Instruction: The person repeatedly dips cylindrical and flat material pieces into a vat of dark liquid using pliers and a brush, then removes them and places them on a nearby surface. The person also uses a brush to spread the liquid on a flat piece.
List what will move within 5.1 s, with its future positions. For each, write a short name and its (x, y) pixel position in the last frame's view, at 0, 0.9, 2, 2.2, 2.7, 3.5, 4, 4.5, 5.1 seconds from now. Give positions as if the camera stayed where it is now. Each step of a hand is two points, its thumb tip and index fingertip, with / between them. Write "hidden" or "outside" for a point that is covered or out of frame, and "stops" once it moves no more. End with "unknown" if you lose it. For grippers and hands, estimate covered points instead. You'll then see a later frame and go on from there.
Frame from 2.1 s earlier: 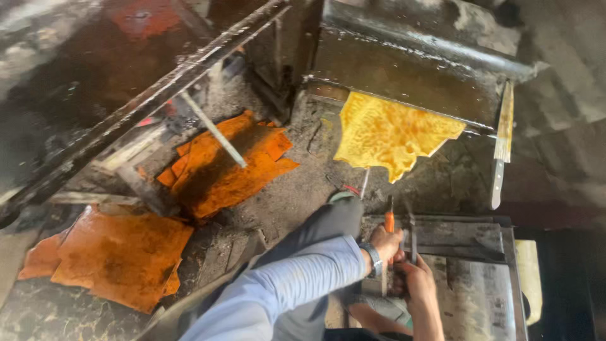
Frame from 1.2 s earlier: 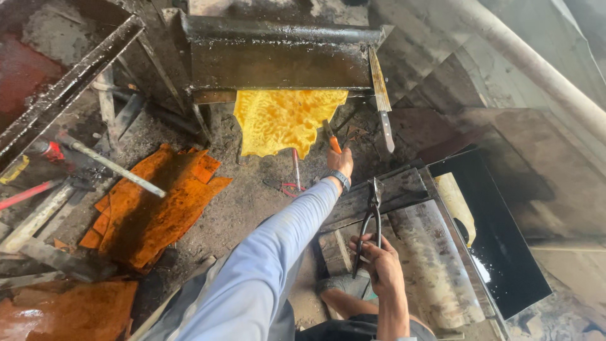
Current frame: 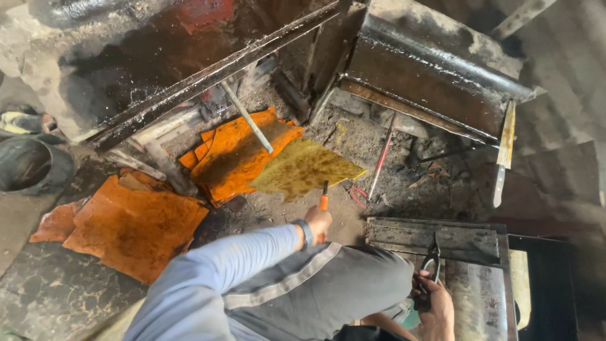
flat mottled yellow sheet: (303, 169) (241, 149) (424, 246) (424, 246) hidden hidden hidden hidden hidden
orange-handled pliers: (324, 201) (254, 191) (441, 264) (434, 297) (411, 291) (416, 315) outside outside outside
black metal tongs: (432, 260) (408, 255) (455, 316) (473, 326) outside outside outside outside outside
left hand: (327, 217)/(329, 218) (257, 198)/(257, 192) (434, 279)/(429, 274) (423, 308)/(423, 305) (411, 301)/(404, 296) (411, 322)/(406, 318) outside outside outside
right hand: (424, 277)/(423, 272) (407, 279)/(402, 273) (436, 316)/(441, 317) (444, 324)/(450, 326) outside outside outside outside outside

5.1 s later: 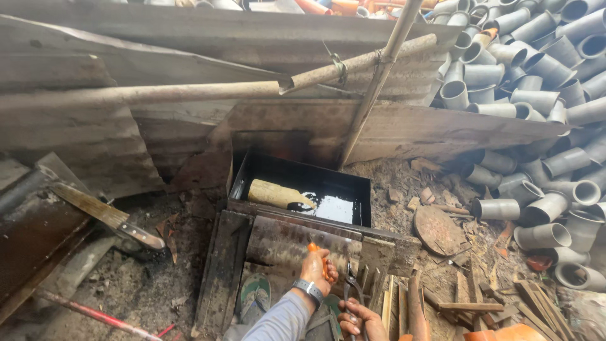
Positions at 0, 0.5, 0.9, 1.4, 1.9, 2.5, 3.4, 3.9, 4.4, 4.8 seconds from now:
orange-handled pliers: (315, 252) (313, 253) (314, 249) (311, 251) (309, 238) (301, 232) (291, 226) (292, 224) stops
black metal tongs: (351, 284) (337, 291) (330, 296) (338, 289) (345, 282) (307, 181) (307, 179) (318, 172) (311, 183) (308, 182)
curled yellow pipe piece: (279, 195) (279, 195) (279, 195) (279, 195) (279, 195) (279, 195) (284, 189) (294, 178) stops
left hand: (325, 250)/(324, 258) (324, 252)/(323, 259) (325, 250)/(324, 256) (324, 250)/(323, 256) (320, 235)/(319, 242) (311, 225)/(313, 230) (300, 221)/(301, 225) (302, 220)/(304, 224) stops
right hand: (351, 306)/(353, 301) (324, 302)/(326, 297) (319, 306)/(318, 300) (327, 303)/(330, 297) (340, 305)/(339, 293) (322, 188)/(323, 185) (323, 181)/(326, 180) (333, 175)/(337, 172) (322, 185)/(327, 183) (320, 190)/(325, 183)

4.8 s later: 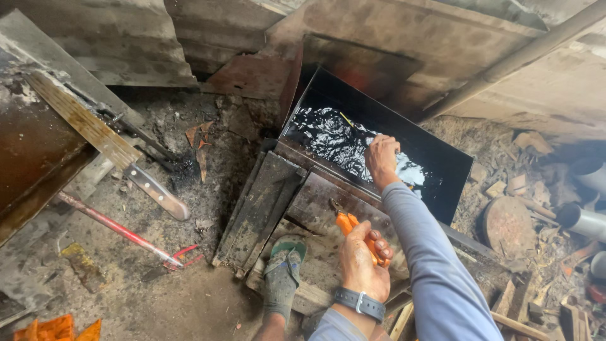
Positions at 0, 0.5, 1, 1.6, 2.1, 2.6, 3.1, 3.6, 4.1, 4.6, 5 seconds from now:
black metal tongs: (365, 136) (388, 142) (429, 129) (395, 136) (388, 139) (381, 142) (418, 135) (403, 129) (380, 151) (390, 142) (399, 134)
curled yellow pipe piece: (347, 123) (356, 133) (381, 129) (360, 131) (360, 128) (360, 126) (374, 129) (370, 127) (360, 133) (364, 131) (365, 122)
right hand: (376, 152)/(386, 145) (407, 156)/(410, 158) (454, 151)/(460, 153) (414, 153)/(420, 151) (386, 155)/(395, 152) (396, 156)/(400, 158) (442, 153)/(448, 156) (423, 149)/(429, 148) (392, 165)/(401, 165) (395, 163)/(403, 162) (418, 153)/(423, 152)

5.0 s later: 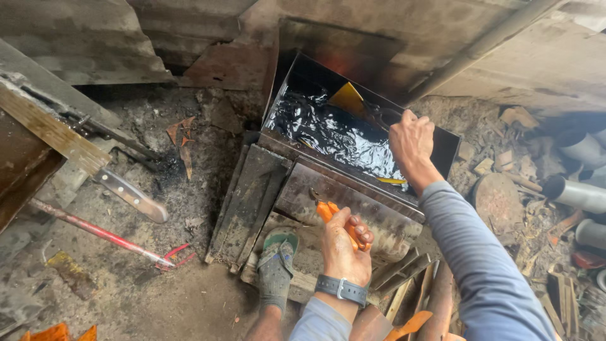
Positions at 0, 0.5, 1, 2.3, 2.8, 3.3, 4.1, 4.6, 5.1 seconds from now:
orange-handled pliers: (328, 212) (326, 212) (330, 210) (328, 210) (315, 206) (317, 215) (320, 228) (320, 216) (337, 213)
black metal tongs: (383, 115) (406, 110) (388, 115) hidden hidden hidden hidden (348, 140) (366, 133)
curled yellow pipe piece: (347, 104) (363, 102) (349, 105) hidden (306, 132) (318, 128) (340, 121) (336, 128) (349, 117)
left hand: (345, 209)/(346, 215) (343, 210)/(344, 215) (346, 209)/(346, 215) (349, 210)/(350, 216) (330, 202)/(334, 211) (250, 214)/(252, 221) (344, 225)/(344, 231) (335, 213)/(335, 219) (348, 214)/(347, 220)
right hand: (402, 133)/(407, 132) (426, 133)/(431, 132) (405, 134)/(409, 131) (375, 136)/(375, 138) (347, 136)/(348, 135) unknown

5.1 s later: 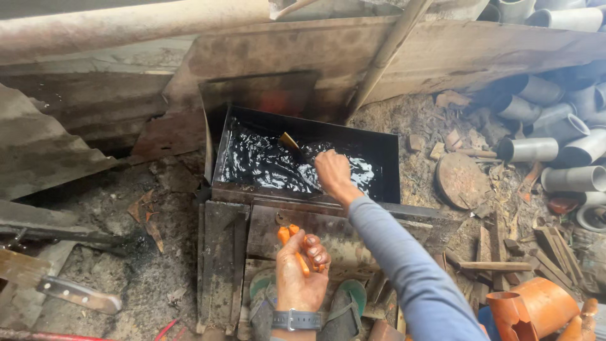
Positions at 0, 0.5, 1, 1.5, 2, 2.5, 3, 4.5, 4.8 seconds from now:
orange-handled pliers: (289, 235) (288, 244) (288, 246) (289, 244) (289, 245) (292, 248) (292, 250) (256, 183) (257, 167)
black metal tongs: (309, 153) (342, 143) (313, 156) (299, 163) (309, 166) (315, 167) (297, 163) (357, 172) (358, 187)
curled yellow pipe piece: (290, 144) (310, 146) (287, 159) (278, 173) (272, 172) (277, 165) (264, 175) (314, 175) (309, 186)
left hand: (299, 233)/(300, 238) (299, 238)/(301, 246) (301, 241)/(301, 243) (302, 241)/(302, 244) (302, 241)/(303, 245) (305, 243)/(306, 248) (304, 245)/(305, 250) (246, 194)/(247, 172) (245, 187)/(247, 168)
right hand: (326, 166)/(325, 164) (366, 159)/(365, 145) (331, 163)/(331, 160) (311, 176)/(312, 176) (327, 177)/(328, 176) (335, 175)/(336, 171) (313, 173)/(313, 171) (395, 182)/(382, 160) (401, 199)/(385, 175)

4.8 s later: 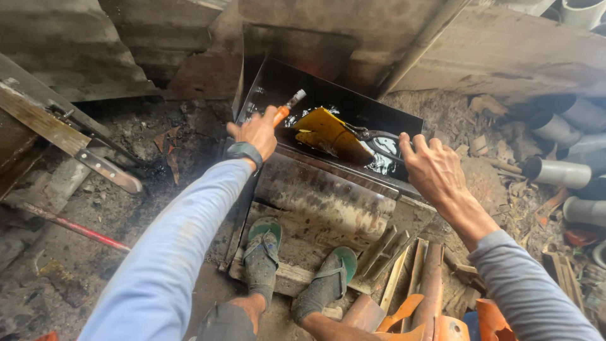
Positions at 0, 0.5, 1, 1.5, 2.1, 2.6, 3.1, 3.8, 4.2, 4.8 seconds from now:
orange-handled pliers: (281, 114) (283, 195) (306, 214) (306, 214) (309, 214) (310, 211) (306, 208) (309, 206) (309, 206) (281, 176)
black metal tongs: (378, 141) (343, 123) (331, 121) hidden hidden hidden (342, 115) (330, 124) (335, 125) (344, 126)
curled yellow pipe piece: (329, 134) (316, 128) (313, 126) (310, 140) (314, 141) (315, 140) (315, 108) (312, 123) (310, 136) (307, 114)
left hand: (267, 130)/(272, 113) (309, 207)/(301, 202) (330, 231)/(321, 222) (330, 229)/(322, 221) (333, 228)/(326, 220) (335, 227)/(326, 218) (333, 222)/(325, 215) (337, 224)/(326, 217) (335, 224)/(326, 217) (290, 200)/(289, 191)
right hand: (419, 157)/(406, 132) (363, 129)/(364, 124) (345, 126)/(347, 127) (347, 129)/(348, 132) (346, 128)/(348, 131) (347, 130)/(348, 131) (360, 121)/(361, 119) (346, 131)/(347, 130) (341, 132)/(342, 135) (371, 137)/(368, 122)

